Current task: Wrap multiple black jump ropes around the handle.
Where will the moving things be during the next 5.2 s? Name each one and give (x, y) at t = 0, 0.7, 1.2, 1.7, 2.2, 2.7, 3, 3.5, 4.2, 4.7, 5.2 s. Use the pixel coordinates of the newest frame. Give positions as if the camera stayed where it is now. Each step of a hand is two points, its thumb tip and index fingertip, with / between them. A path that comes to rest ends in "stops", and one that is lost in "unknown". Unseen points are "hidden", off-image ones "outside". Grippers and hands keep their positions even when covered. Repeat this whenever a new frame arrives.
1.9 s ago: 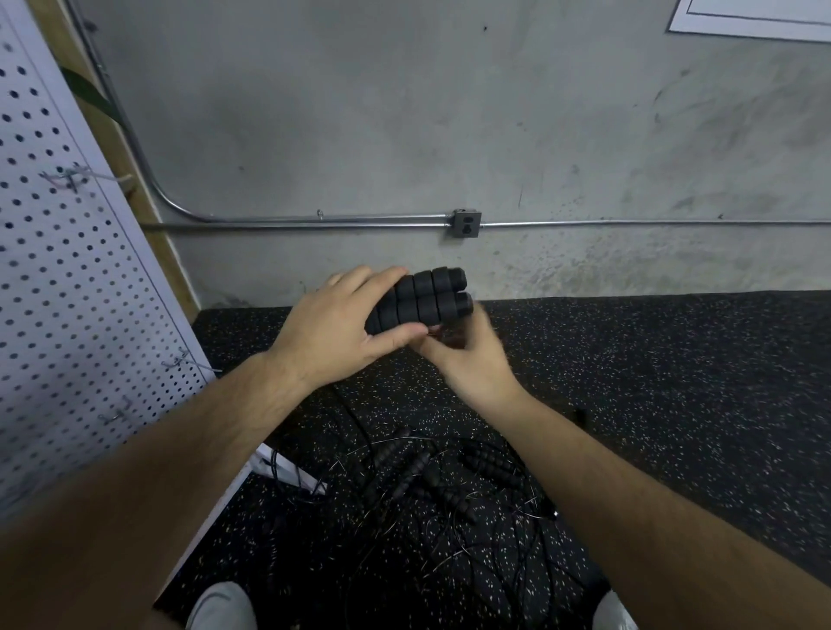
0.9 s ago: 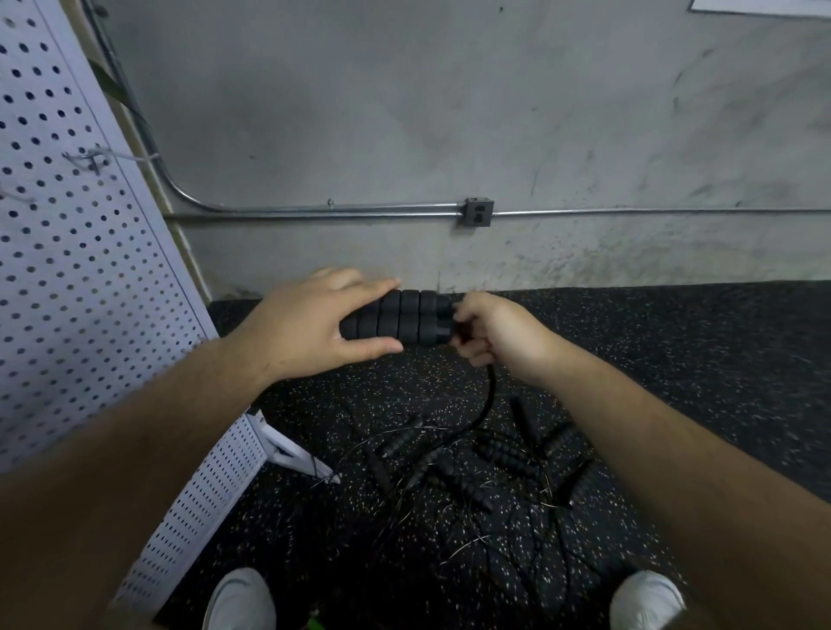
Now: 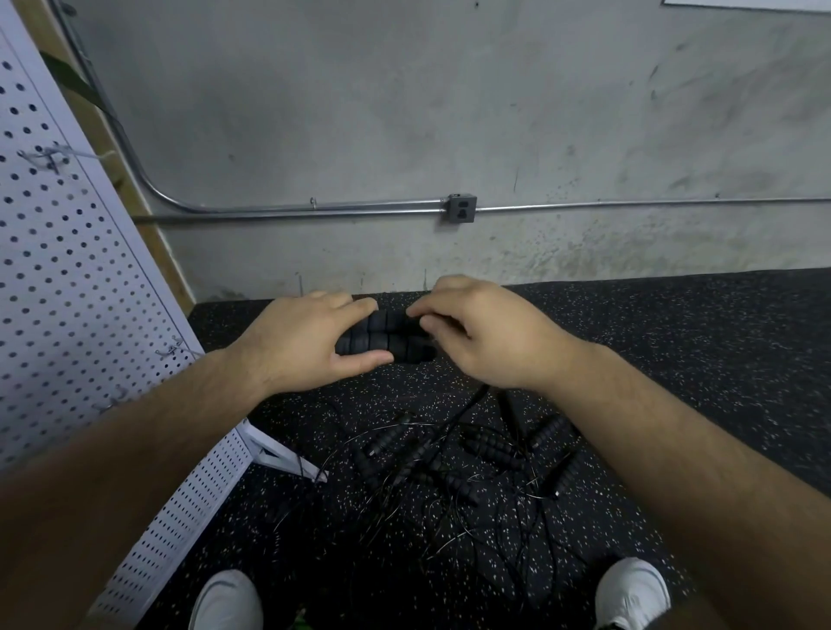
black jump rope with foam handles: (380, 335) (373, 297) (373, 344) (426, 366) (393, 381) (377, 375) (401, 410) (426, 354) (401, 374) (456, 413) (392, 331)
left hand: (386, 358)/(378, 302) (385, 324)/(362, 273) (377, 372)/(367, 315) (433, 409)/(424, 331) (388, 405)/(379, 338) (372, 402)/(373, 340) (399, 439)/(413, 374) (415, 393)/(414, 309) (383, 405)/(400, 340) (442, 452)/(455, 368) (381, 366)/(377, 297)
right hand: (426, 316)/(408, 306) (395, 344)/(389, 372) (429, 312)/(440, 325) (452, 322)/(449, 340) (415, 410)/(411, 445) (410, 412)/(434, 450) (439, 350)/(445, 354) (437, 382)/(445, 410) (448, 333)/(454, 341) (465, 328)/(466, 334) (400, 411)/(421, 442)

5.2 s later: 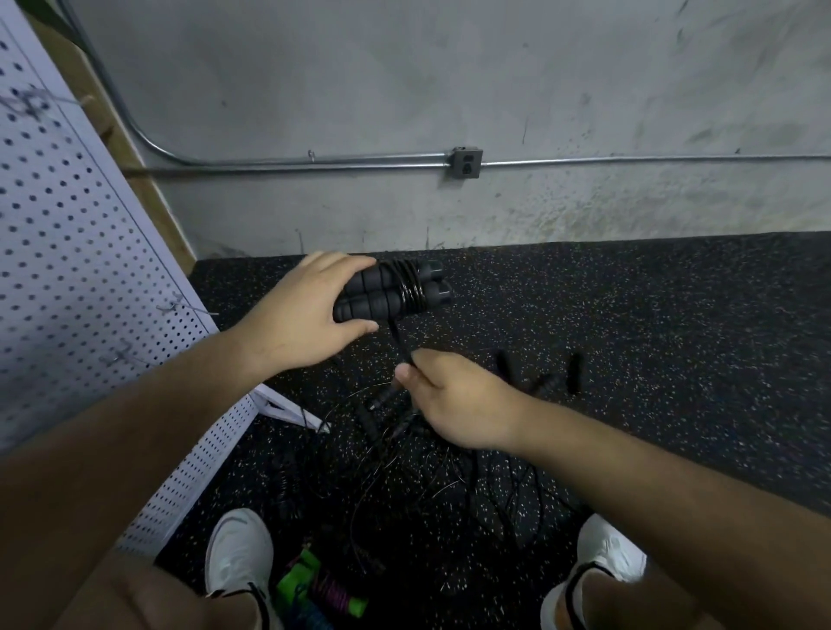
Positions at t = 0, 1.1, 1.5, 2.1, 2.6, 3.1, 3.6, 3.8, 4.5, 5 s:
black jump rope with foam handles: (387, 290) (448, 324) (391, 293) (457, 389) (413, 310) (399, 328) (474, 339) (415, 258) (387, 243) (394, 259)
left hand: (376, 324)/(373, 255) (427, 359)/(434, 286) (372, 321)/(374, 265) (433, 412)/(452, 356) (382, 342)/(378, 282) (383, 353)/(392, 307) (445, 376)/(440, 291) (414, 308)/(383, 237) (379, 262)/(367, 196) (392, 282)/(398, 218)
right hand: (393, 367)/(413, 397) (457, 343)/(454, 354) (393, 360)/(413, 396) (464, 302)/(462, 303) (382, 361)/(390, 387) (406, 336)/(436, 360) (451, 322)/(447, 329) (410, 327)/(412, 337) (387, 320)/(394, 261) (414, 264)/(425, 196)

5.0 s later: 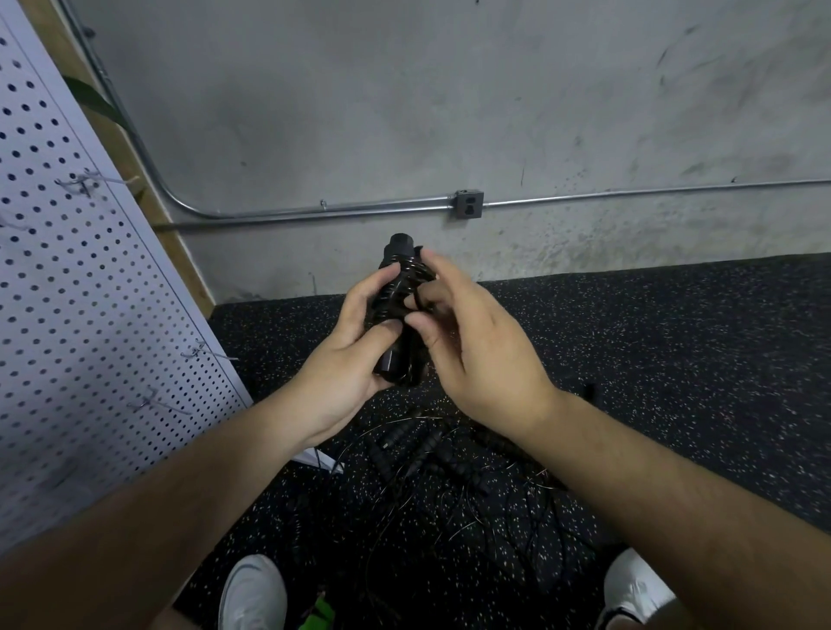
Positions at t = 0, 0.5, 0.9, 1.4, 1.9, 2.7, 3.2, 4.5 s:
black jump rope with foam handles: (400, 307) (402, 303) (409, 300) (423, 300) (421, 300) (414, 300) (412, 312) (408, 301)
left hand: (399, 327)/(403, 269) (397, 364)/(396, 284) (407, 361)/(400, 277) (424, 358)/(414, 272) (422, 357)/(412, 270) (409, 357)/(407, 267) (410, 357)/(407, 274) (395, 334)/(392, 267)
right hand: (418, 311)/(426, 250) (453, 312)/(439, 285) (467, 327)/(452, 307) (483, 330)/(469, 317) (480, 335)/(472, 328) (450, 339)/(447, 332) (439, 341)/(435, 348) (432, 343)/(421, 331)

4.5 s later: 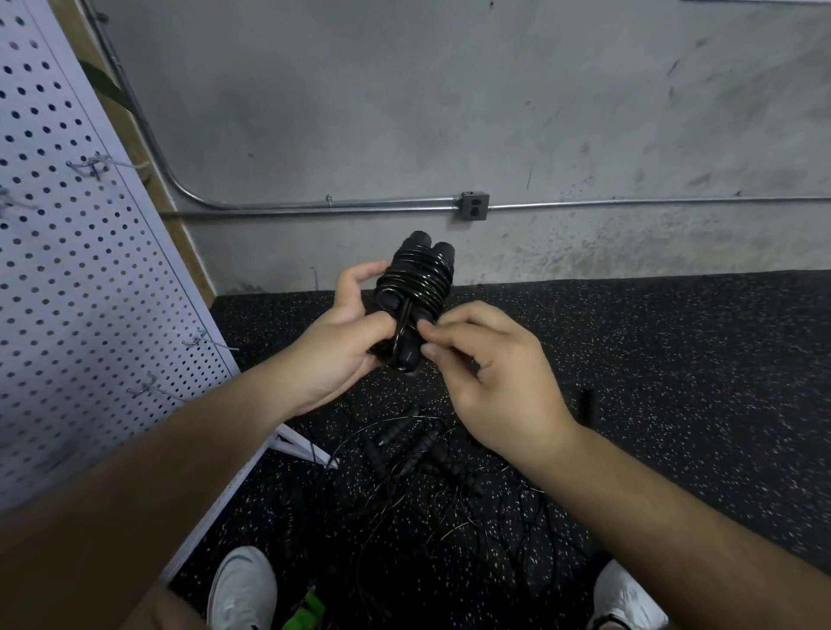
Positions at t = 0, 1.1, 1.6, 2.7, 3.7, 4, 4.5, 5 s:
black jump rope with foam handles: (413, 297) (429, 369) (462, 406) (350, 513) hidden hidden hidden hidden
black jump rope with foam handles: hidden hidden hidden hidden (374, 546) (393, 510) (440, 400) (470, 303)
left hand: (399, 330)/(398, 263) (412, 341)/(425, 326) (417, 370)/(440, 354) (341, 501)/(341, 480) (370, 548)/(372, 547) (381, 511)/(391, 503) (415, 344)/(433, 342) (426, 210)/(421, 202)
right hand: (435, 340)/(425, 328) (425, 336)/(434, 338) (451, 307)/(458, 320) (339, 551)/(350, 481) (389, 561)/(378, 539) (401, 524)/(400, 505) (439, 381)/(440, 376) (462, 304)/(460, 312)

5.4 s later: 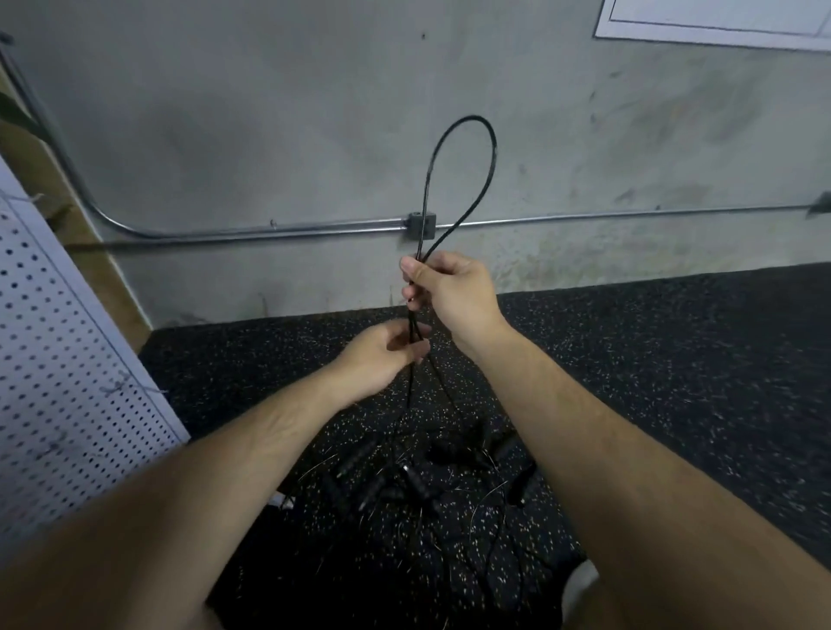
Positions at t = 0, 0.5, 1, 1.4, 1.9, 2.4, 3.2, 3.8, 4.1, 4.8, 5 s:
black jump rope with foam handles: (417, 305) (396, 338) (391, 347) (363, 371) (338, 397) (345, 388) (376, 374) (374, 417) (370, 378) (377, 408) (369, 381)
left hand: (428, 344)/(433, 336) (386, 280)/(394, 289) (396, 325)/(410, 333) (348, 257)/(364, 264) (336, 301)/(355, 315) (340, 290)/(357, 293) (368, 370)/(378, 365) (329, 273)/(349, 274) (357, 340)/(373, 336) (346, 289)/(361, 293) (345, 313)/(359, 303)
right hand: (405, 264)/(406, 274) (391, 351)/(399, 362) (383, 255)/(385, 271) (351, 364)/(355, 369) (342, 306)/(341, 311) (351, 372)/(346, 359) (365, 294)/(365, 303) (353, 368)/(361, 376) (366, 307)/(372, 324) (357, 357)/(359, 361) (366, 316)/(365, 325)

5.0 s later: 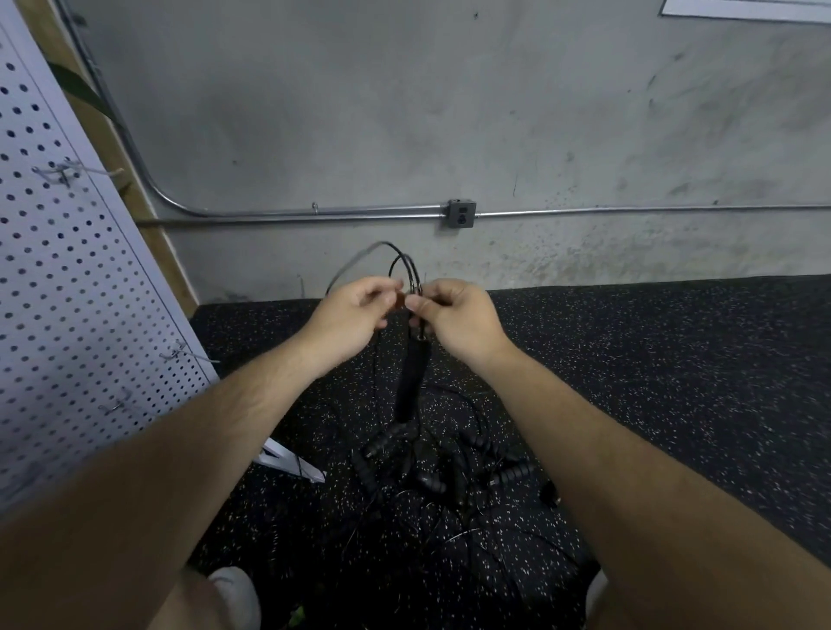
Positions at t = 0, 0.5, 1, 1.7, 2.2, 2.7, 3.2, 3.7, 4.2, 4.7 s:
black jump rope with foam handles: (412, 364) (434, 333) (429, 359) (448, 347) (418, 383) (423, 343) (420, 385) (413, 382) (425, 379) (416, 376)
left hand: (391, 296)/(406, 286) (416, 320)/(428, 324) (406, 226)/(424, 221) (424, 311)/(433, 324) (393, 246)/(411, 253) (404, 345)/(416, 343) (387, 271)/(400, 279) (397, 321)/(395, 307) (424, 396)/(427, 369) (402, 386)/(417, 372)
right hand: (412, 300)/(411, 308) (429, 240)/(423, 243) (416, 305)/(415, 309) (438, 266)/(433, 265) (399, 329)/(400, 328) (405, 260)/(403, 266) (406, 335)/(406, 330) (398, 300)/(402, 303) (416, 286)/(416, 292) (422, 290)/(424, 293)

